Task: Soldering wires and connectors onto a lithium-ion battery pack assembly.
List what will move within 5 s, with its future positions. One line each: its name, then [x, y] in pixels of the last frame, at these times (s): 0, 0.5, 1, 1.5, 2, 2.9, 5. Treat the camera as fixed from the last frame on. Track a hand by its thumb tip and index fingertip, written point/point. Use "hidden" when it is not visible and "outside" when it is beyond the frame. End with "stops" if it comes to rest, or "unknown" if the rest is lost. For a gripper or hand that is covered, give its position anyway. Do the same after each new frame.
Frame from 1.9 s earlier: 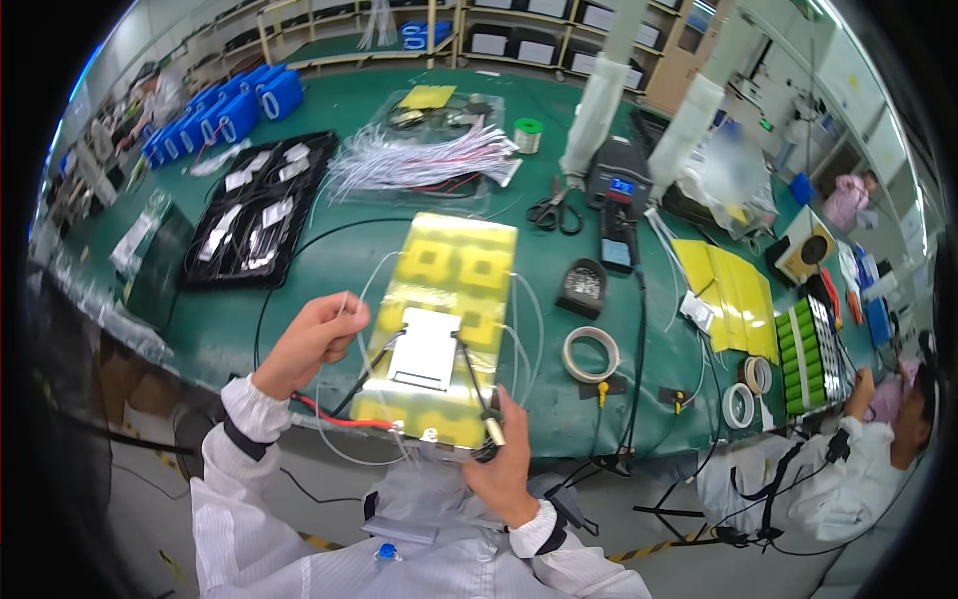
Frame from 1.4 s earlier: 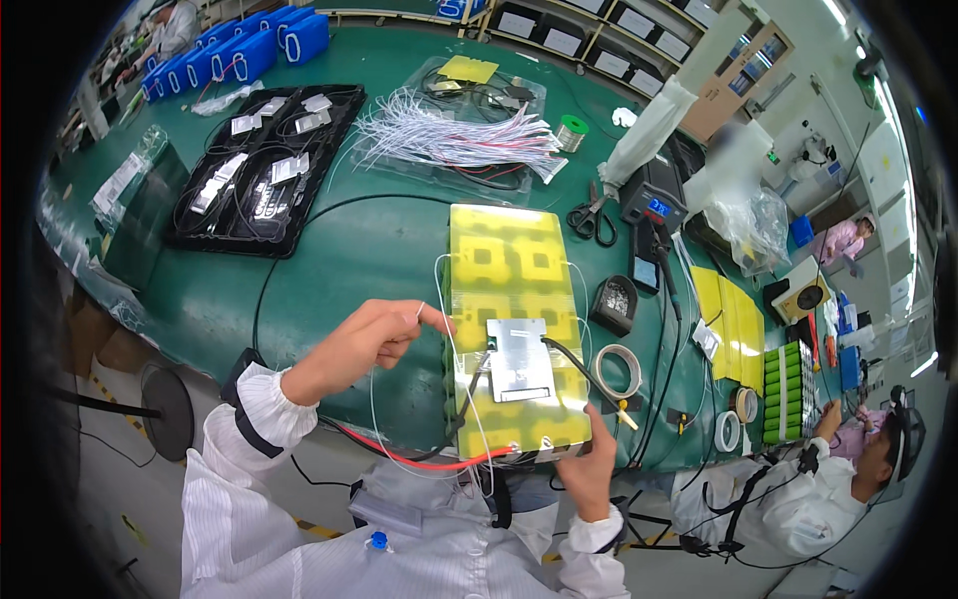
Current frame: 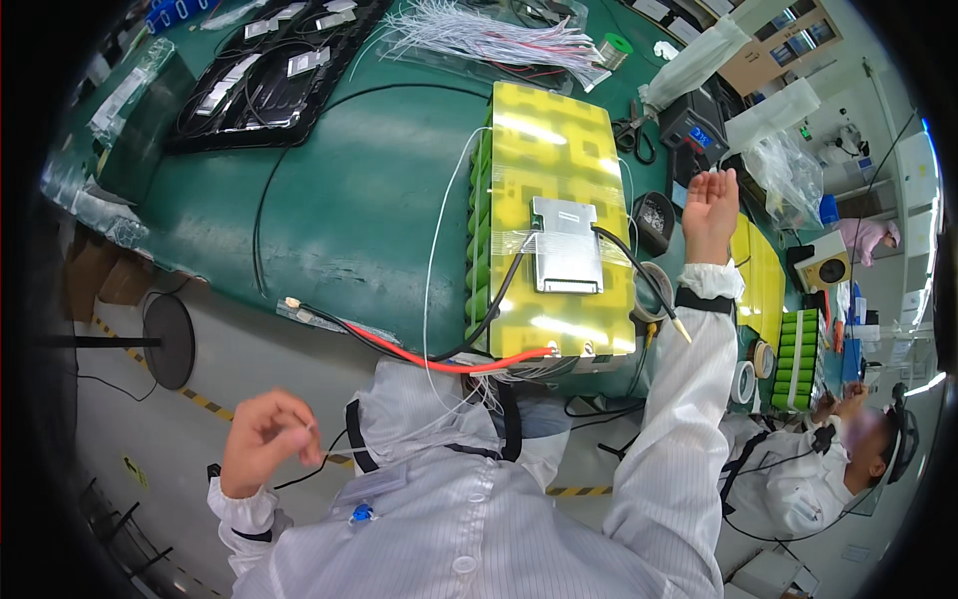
black soldering iron: [707, 165] [707, 165] [765, 222] [773, 230] [596, 214] [477, 196] [467, 188]
thin white wire: [382, 445] [460, 478] [361, 342] [382, 298] [419, 292] [415, 322] [424, 316]
left hand: [306, 437]/[313, 441] [457, 494]/[453, 489] [401, 260]/[391, 267] [419, 209]/[418, 219] [478, 218]/[481, 235] [479, 217]/[489, 232] [480, 218]/[488, 236]
right hand: [732, 173]/[718, 177] [730, 197]/[718, 196] [779, 237]/[777, 234] [807, 287]/[803, 274] [673, 254]/[696, 265] [549, 262]/[610, 259] [535, 271]/[600, 255]

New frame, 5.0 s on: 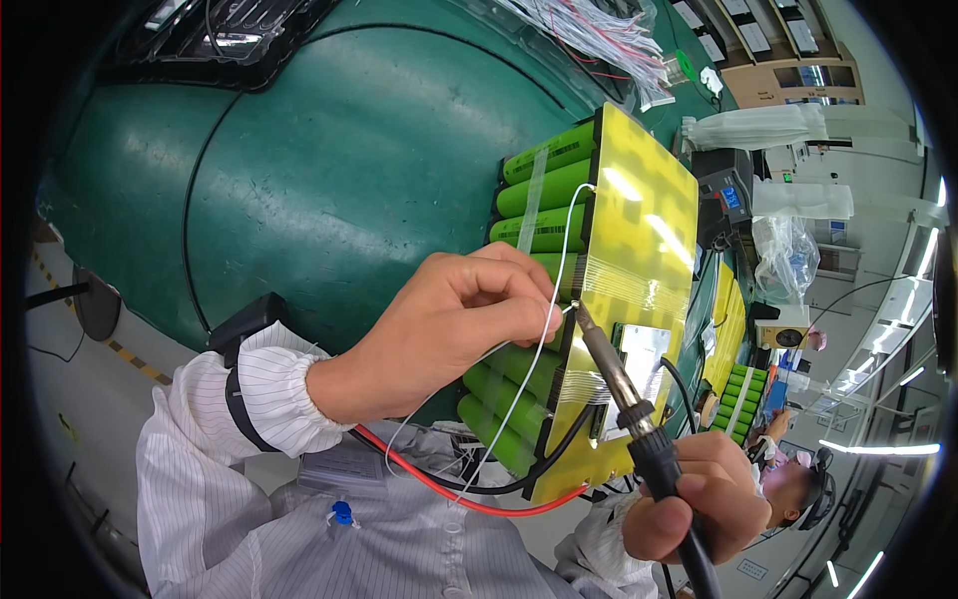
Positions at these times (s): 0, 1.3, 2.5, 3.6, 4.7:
black soldering iron: [651, 449] [651, 449] [731, 461] [706, 231] [719, 245]
thin white wire: [427, 401] [434, 374] [437, 363] [535, 323] [535, 323]
left hand: [544, 321]/[545, 342] [555, 292]/[544, 323] [556, 290]/[542, 320] [402, 513]/[403, 476] [445, 450]/[444, 438]
right hand: [662, 517]/[705, 474] [642, 512]/[692, 475] [774, 517]/[776, 484] [721, 243]/[714, 235] [464, 478]/[476, 460]

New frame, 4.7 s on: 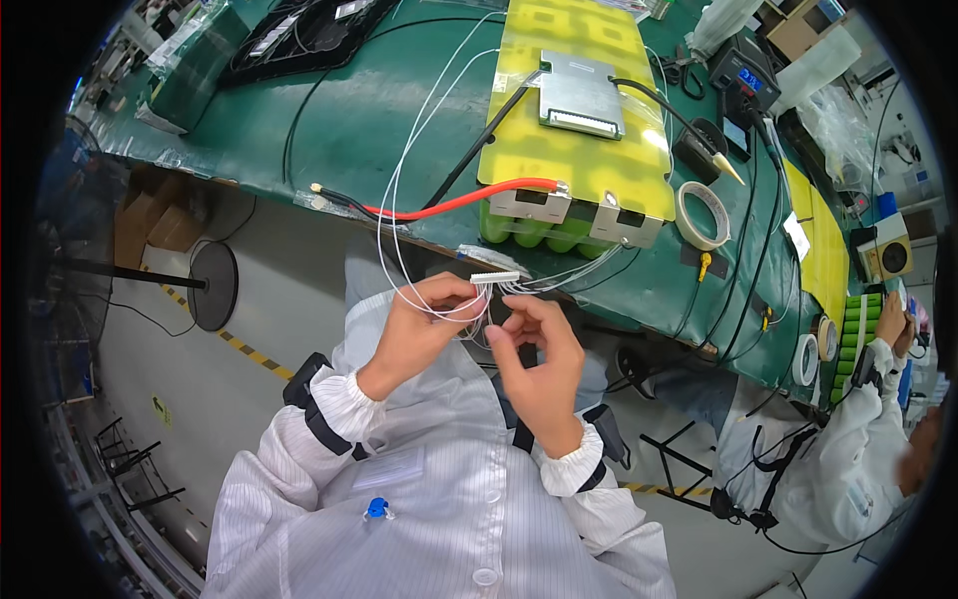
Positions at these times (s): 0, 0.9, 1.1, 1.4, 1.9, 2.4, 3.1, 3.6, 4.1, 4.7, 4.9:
white connector with wire harness: [495, 282] [507, 283] [506, 287] [511, 280] [504, 286] [503, 273] [523, 302] [543, 305] [565, 323] hidden hidden
thin white wire: hidden hidden hidden [512, 370] [558, 418] [556, 408] [404, 242] [436, 260] [430, 265] [487, 170] [492, 167]
left hand: [480, 307]/[482, 299] [486, 309]/[494, 308] [488, 317]/[490, 310] [497, 326]/[480, 294] [520, 374]/[541, 375] [543, 426]/[566, 427] [405, 148]/[426, 130] [482, 141]/[500, 154] [500, 132]/[512, 152] [519, 136]/[531, 153] [520, 140]/[528, 151]
right hand: [494, 334]/[505, 304] [519, 317]/[527, 306] [516, 319]/[524, 308] [524, 313]/[528, 302] [529, 314]/[537, 308] [530, 311]/[541, 303] [549, 346]/[562, 342] [565, 357]/[580, 350] [586, 361]/[605, 357] [605, 360]/[616, 361] [605, 364]/[615, 362]

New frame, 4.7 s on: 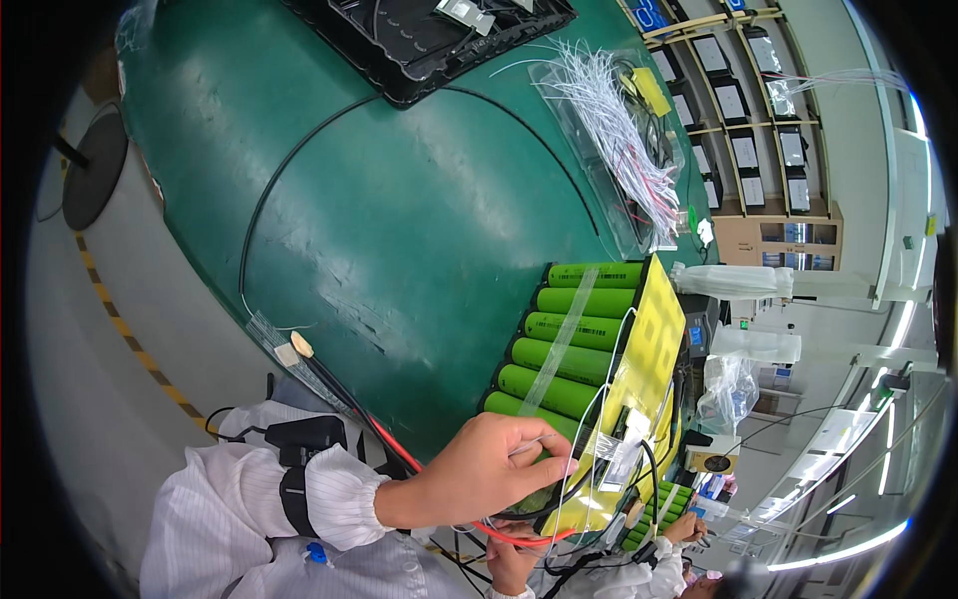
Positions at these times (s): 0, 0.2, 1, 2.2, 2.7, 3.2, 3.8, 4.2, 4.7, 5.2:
black soldering iron: [677, 378] [677, 378] [677, 378] [677, 378] [677, 378] [677, 378] [677, 378] [677, 378] [677, 378] [738, 517]
white connector with wire harness: hidden hidden [506, 538] [528, 554] [524, 557] [524, 550] [517, 537] [503, 530] stops
thin white wire: [516, 452] [524, 456] [474, 468] [459, 489] [453, 495] [449, 489] [446, 492] [449, 494] [459, 502] [478, 515]
left hand: [569, 467]/[561, 465] [567, 467]/[560, 461] [540, 451]/[524, 452] [562, 419]/[546, 426] [565, 420]/[550, 423] [552, 439]/[547, 420] [529, 419]/[525, 416] [536, 432]/[536, 423] [538, 437]/[533, 438] [557, 465]/[547, 454]
right hand: [493, 532]/[500, 534] [491, 533]/[498, 532] [467, 530]/[476, 528] [482, 531]/[486, 525] [483, 531]/[485, 521] [489, 523]/[490, 515] [471, 527]/[477, 516] [668, 472]/[662, 451] [695, 396]/[689, 392] [733, 553]/[745, 515]

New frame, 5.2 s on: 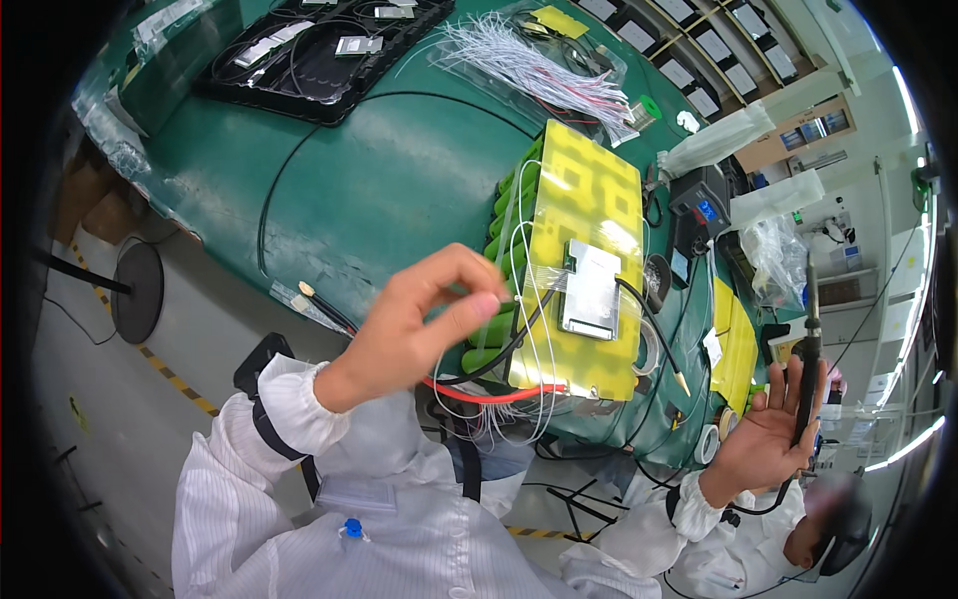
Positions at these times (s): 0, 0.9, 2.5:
black soldering iron: [808, 367] [617, 384] [535, 347]
thin white wire: [437, 374] [465, 311] hidden
right hand: [818, 413]/[820, 365] [643, 419]/[673, 385] [561, 414]/[615, 383]

